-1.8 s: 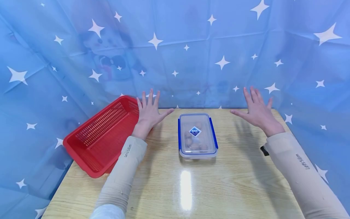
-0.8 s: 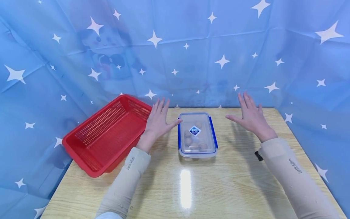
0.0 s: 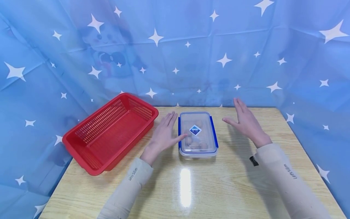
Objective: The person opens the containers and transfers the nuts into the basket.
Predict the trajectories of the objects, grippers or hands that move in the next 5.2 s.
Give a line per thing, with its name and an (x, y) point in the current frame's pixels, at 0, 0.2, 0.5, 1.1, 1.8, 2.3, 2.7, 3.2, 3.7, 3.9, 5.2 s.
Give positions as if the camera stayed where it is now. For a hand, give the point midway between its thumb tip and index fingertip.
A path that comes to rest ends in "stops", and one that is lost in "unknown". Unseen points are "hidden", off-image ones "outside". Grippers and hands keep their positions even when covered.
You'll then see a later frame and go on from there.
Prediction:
left hand: (187, 123) (188, 128) (190, 134) (190, 139) (190, 137) (190, 136) unknown

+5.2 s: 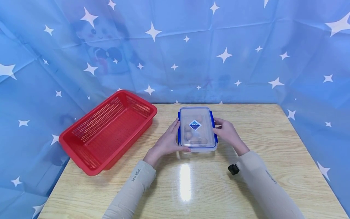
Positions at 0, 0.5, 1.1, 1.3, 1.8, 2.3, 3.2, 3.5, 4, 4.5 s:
right hand: (218, 123) (222, 124) (220, 126) (219, 128) (216, 132) (215, 135) (215, 136) unknown

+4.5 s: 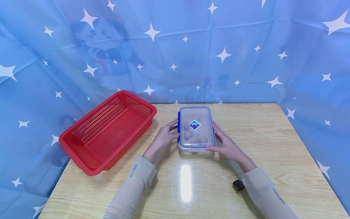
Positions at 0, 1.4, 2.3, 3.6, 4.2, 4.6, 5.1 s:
clear plastic lid with blue rim: (196, 126) (196, 126) (194, 128) (195, 126) (196, 122) (197, 118) (201, 107)
right hand: (214, 135) (214, 136) (216, 133) (216, 130) (218, 127) (220, 122) (224, 116)

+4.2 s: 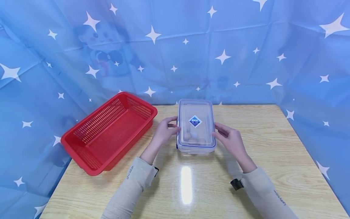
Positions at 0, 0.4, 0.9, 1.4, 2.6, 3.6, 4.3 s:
clear plastic lid with blue rim: (196, 123) (197, 118) (201, 108) (203, 112) (201, 115) (217, 117) (231, 118)
left hand: (184, 122) (183, 117) (185, 112) (182, 112) (184, 116) (200, 121) (217, 124)
right hand: (218, 128) (220, 123) (224, 117) (232, 114) (228, 121) (244, 122) (257, 122)

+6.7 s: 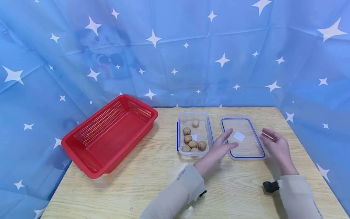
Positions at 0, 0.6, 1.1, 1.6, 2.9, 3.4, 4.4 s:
walnut: (202, 146) (202, 146) (202, 146) (202, 146) (206, 144) (206, 143) (205, 136)
left hand: (240, 135) (226, 123) (215, 123) (210, 128) (213, 144) (213, 142) (212, 136)
right hand: (266, 132) (249, 128) (232, 130) (220, 136) (215, 141) stops

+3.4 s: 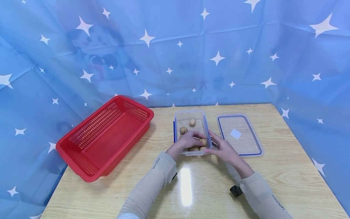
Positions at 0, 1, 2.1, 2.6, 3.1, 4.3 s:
walnut: (202, 142) (201, 135) (193, 122) (179, 111) (155, 98) (135, 113)
left hand: (209, 141) (208, 135) (198, 122) (184, 110) (159, 97) (140, 113)

